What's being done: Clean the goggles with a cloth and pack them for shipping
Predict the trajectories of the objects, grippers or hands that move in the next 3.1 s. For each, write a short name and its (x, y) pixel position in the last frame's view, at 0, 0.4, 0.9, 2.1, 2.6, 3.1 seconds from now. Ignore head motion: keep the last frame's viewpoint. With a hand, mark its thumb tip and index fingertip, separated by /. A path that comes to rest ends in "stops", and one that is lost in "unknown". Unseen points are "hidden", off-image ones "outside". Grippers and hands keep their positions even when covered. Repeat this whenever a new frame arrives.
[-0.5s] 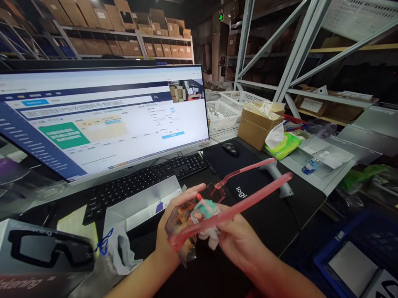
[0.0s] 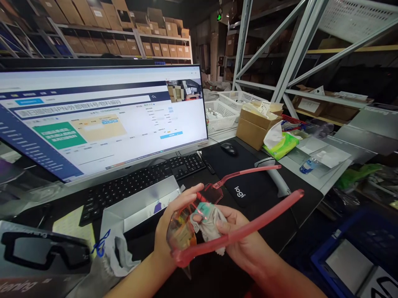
red-framed mirrored goggles: (192, 217) (194, 215) (196, 221) (190, 211) (145, 185) (192, 190)
off-white cleaning cloth: (211, 225) (227, 208) (211, 220) (233, 214) (232, 203) (232, 203)
left hand: (196, 217)/(194, 198) (195, 215)/(192, 199) (202, 225)/(198, 205) (189, 214)/(184, 192) (142, 183)/(153, 182) (170, 203)/(185, 195)
right hand: (213, 222)/(203, 216) (235, 200)/(230, 193) (212, 221)/(219, 216) (232, 210)/(248, 217) (226, 199)/(212, 186) (227, 193)/(216, 196)

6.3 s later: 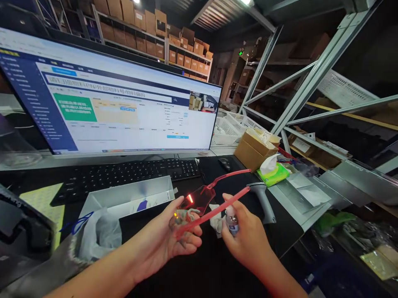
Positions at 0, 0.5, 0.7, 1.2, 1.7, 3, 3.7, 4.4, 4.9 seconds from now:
red-framed mirrored goggles: (194, 207) (194, 210) (196, 208) (189, 201) (188, 200) (188, 217) (196, 223) (150, 194) (162, 198)
small blue spray bottle: (232, 221) (222, 220) (249, 208) (290, 198) hidden (290, 199) stops
white paper tissue: (269, 164) (269, 164) (269, 164) (269, 164) (266, 158) (200, 190) (209, 199) (189, 163) (187, 163)
left hand: (187, 198)/(199, 220) (188, 198)/(202, 225) (189, 199)/(198, 222) (187, 197)/(196, 211) (185, 196)/(195, 209) (186, 197)/(198, 219) (199, 212)/(201, 231) (147, 173)/(165, 192) (166, 178)/(177, 198)
right hand: (228, 223)/(223, 196) (219, 220)/(214, 197) (241, 207)/(249, 185) (285, 187)/(309, 180) (265, 153)/(270, 153) (204, 199)/(200, 204) (207, 197)/(216, 194) (197, 163)/(211, 172) (185, 164)/(202, 171)

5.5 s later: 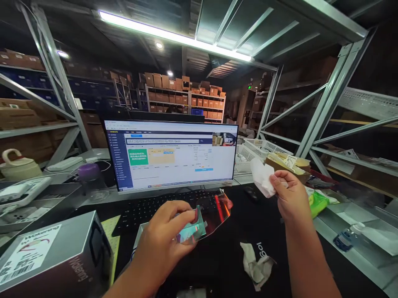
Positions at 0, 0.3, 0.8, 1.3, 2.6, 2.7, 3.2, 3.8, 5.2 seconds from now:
red-framed mirrored goggles: (205, 219) (212, 228) (213, 234) (214, 243) (215, 233) (214, 233) (213, 243) (217, 252) (202, 232)
white paper tissue: (263, 177) (265, 188) (258, 193) (225, 226) (237, 202) (235, 203) (239, 232) (241, 241) (237, 246)
left hand: (192, 223)/(196, 221) (192, 228)/(198, 228) (194, 233)/(201, 229) (198, 238)/(203, 233) (192, 233)/(198, 228) (193, 233)/(198, 228) (195, 236)/(204, 235) (199, 247)/(206, 244) (184, 231)/(189, 227)
right hand: (269, 175)/(273, 176) (276, 185)/(277, 186) (269, 190)/(268, 194) (234, 232)/(235, 236) (250, 198)/(249, 201) (248, 199)/(248, 203) (232, 236)/(239, 233) (247, 252)/(255, 235) (230, 242)/(231, 228)

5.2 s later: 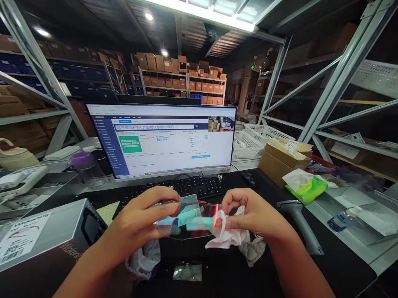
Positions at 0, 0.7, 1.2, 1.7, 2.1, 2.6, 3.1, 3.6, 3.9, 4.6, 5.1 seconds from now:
red-framed mirrored goggles: (192, 219) (192, 224) (192, 225) (194, 225) (201, 197) (175, 212) (170, 204) (186, 204) (190, 203) (200, 201) (200, 205)
white paper tissue: (228, 233) (222, 248) (219, 249) (224, 245) (221, 223) (191, 245) (200, 219) (194, 240) (190, 239) (196, 222) (210, 214)
left hand: (174, 219)/(178, 215) (175, 225)/(180, 219) (173, 224)/(179, 216) (171, 220)/(182, 215) (183, 215)/(166, 167) (174, 196)/(176, 191) (179, 203)/(178, 189) (188, 218)/(187, 197) (188, 219)/(188, 196) (200, 217)/(197, 194) (194, 220)/(201, 193)
right hand: (220, 229)/(223, 215) (224, 240)/(232, 220) (221, 244)/(230, 224) (224, 242)/(232, 226) (222, 222)/(235, 219) (189, 242)/(195, 249) (201, 209)/(209, 205) (191, 225)/(197, 232) (189, 232)/(199, 245) (192, 217)/(211, 220) (204, 208)/(220, 212)

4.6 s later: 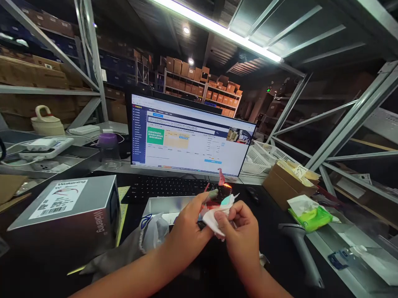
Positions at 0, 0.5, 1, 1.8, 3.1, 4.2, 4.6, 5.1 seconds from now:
red-framed mirrored goggles: (219, 200) (218, 205) (216, 213) (219, 200) (246, 264) (196, 263) (185, 249) (180, 222)
white paper tissue: (217, 218) (230, 214) (244, 211) (202, 211) hidden (190, 275) (176, 265) (247, 243)
left hand: (218, 215)/(217, 193) (209, 218)/(221, 194) (202, 223)/(223, 200) (205, 213)/(214, 188) (228, 280)/(248, 247) unknown
right hand: (216, 212)/(229, 220) (225, 207)/(237, 214) (243, 197)/(251, 198) (214, 236)/(198, 220) unknown

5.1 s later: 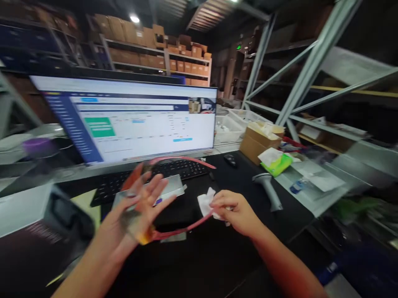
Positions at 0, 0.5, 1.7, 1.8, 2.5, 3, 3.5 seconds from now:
red-framed mirrored goggles: (140, 207) hidden (161, 234) (161, 234) (159, 239) (158, 242) (9, 236)
white paper tissue: (209, 204) (280, 187) (275, 185) (275, 185) (275, 185) (275, 185) hidden
right hand: (213, 214)/(207, 216) (278, 177)/(276, 173) (191, 239)/(187, 248) (192, 239)/(188, 248) (192, 234)/(184, 236) (193, 228)/(184, 226) (200, 215)/(194, 205)

